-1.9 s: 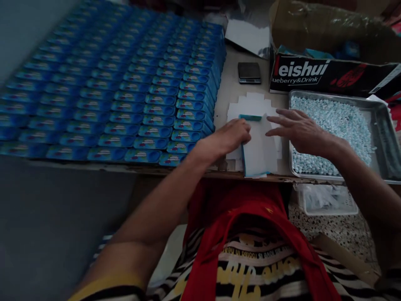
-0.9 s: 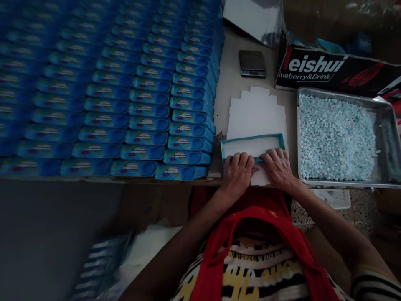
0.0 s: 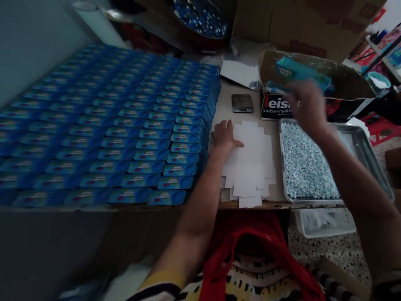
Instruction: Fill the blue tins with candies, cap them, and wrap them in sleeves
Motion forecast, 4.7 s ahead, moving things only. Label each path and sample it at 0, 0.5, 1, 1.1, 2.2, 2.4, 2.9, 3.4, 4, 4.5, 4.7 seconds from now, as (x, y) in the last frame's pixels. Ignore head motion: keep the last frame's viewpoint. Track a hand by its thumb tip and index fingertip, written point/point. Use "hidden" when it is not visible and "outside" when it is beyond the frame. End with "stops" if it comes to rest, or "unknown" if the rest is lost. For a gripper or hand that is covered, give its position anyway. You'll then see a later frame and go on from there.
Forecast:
teal and white folding carton: (303, 74) (294, 81) stops
teal and white folding carton: (249, 159) (248, 158) (250, 144) (255, 147) (253, 188) (252, 184) (254, 189) (251, 185) (252, 191) (251, 190) (249, 192)
left hand: (242, 145)/(234, 127) (239, 148)/(231, 131) (239, 120)/(223, 102) (240, 116)/(220, 99) (243, 155)/(240, 148) (238, 150)/(243, 155) (242, 162)/(245, 158) (236, 160)/(242, 156) (234, 155)/(242, 154) (243, 157)/(245, 160) (244, 161)/(248, 160)
right hand: (281, 103)/(286, 94) (259, 146)/(261, 129) (280, 129)/(284, 112) (281, 130)/(284, 113) (260, 159)/(256, 156) (257, 158)/(257, 150) (250, 162)/(248, 158) (245, 159)/(242, 162) (255, 151)/(250, 143) (259, 159)/(251, 157) (257, 157)/(249, 152)

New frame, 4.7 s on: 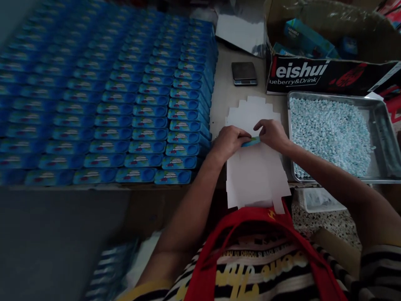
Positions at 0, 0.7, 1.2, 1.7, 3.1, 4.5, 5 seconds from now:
teal and white folding carton: (256, 172) (256, 171) (258, 172) (253, 170) (255, 179) (254, 181) (255, 176)
left hand: (249, 140)/(253, 139) (246, 144)/(243, 141) (244, 142)/(247, 141) (247, 137)/(246, 135) (245, 157)/(252, 144) (241, 152)/(247, 149) (241, 144)/(242, 147)
right hand: (263, 137)/(254, 131) (246, 141)/(252, 138) (252, 143)/(252, 141) unknown

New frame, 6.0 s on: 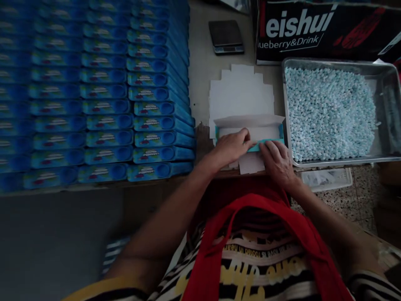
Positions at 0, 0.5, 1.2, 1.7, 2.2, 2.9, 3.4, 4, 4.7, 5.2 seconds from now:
teal and white folding carton: (249, 135) (248, 136) (249, 138) (246, 125) (244, 133) (241, 140) outside outside stops
teal and white folding carton: (242, 99) (242, 99) (242, 99) (242, 99) (242, 99) (242, 99) (242, 99) (244, 117) (266, 147) (245, 161)
left hand: (252, 143)/(249, 145) (248, 156)/(245, 150) (231, 147)/(237, 154) (236, 138)/(238, 131) (238, 136)/(234, 140) (237, 150)/(232, 151) (241, 100)/(231, 74) (234, 100)/(225, 83) (230, 122)/(231, 93) (225, 135)/(238, 115)
right hand: (266, 158)/(257, 147) (255, 152)/(256, 147) (259, 156)/(245, 151) (257, 141)/(248, 140) (256, 150)/(249, 141) (246, 149)/(251, 149) (277, 54)/(279, 59) (257, 98)/(263, 78) (291, 99)/(287, 80) (257, 117)/(256, 123)

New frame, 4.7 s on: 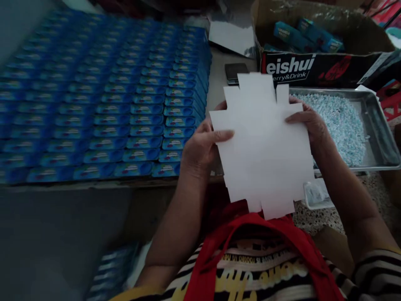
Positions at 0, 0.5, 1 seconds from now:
teal and white folding carton: (263, 146) (245, 166) (250, 149)
left hand: (238, 129)/(239, 111) (232, 144)/(243, 129) unknown
right hand: (283, 115)/(280, 102) (259, 131)/(258, 136) (259, 126)/(256, 130)

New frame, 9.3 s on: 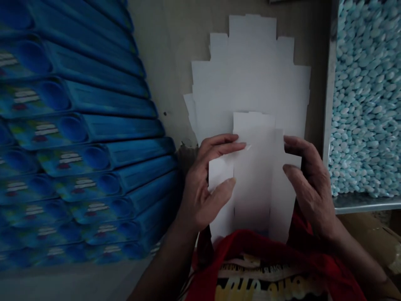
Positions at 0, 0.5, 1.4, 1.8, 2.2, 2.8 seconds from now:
teal and white folding carton: (253, 184) (259, 180) (259, 197) (260, 215) (263, 214) (261, 195)
left hand: (238, 176)/(244, 148) (250, 174)/(258, 149) (246, 162)/(227, 145) (242, 166)/(238, 178) (249, 168)/(258, 149) (243, 158)/(255, 149)
right hand: (288, 166)/(282, 134) (282, 166)/(265, 136) (283, 157)/(279, 127) (274, 169)/(262, 164) (265, 164)/(264, 141) (267, 156)/(276, 148)

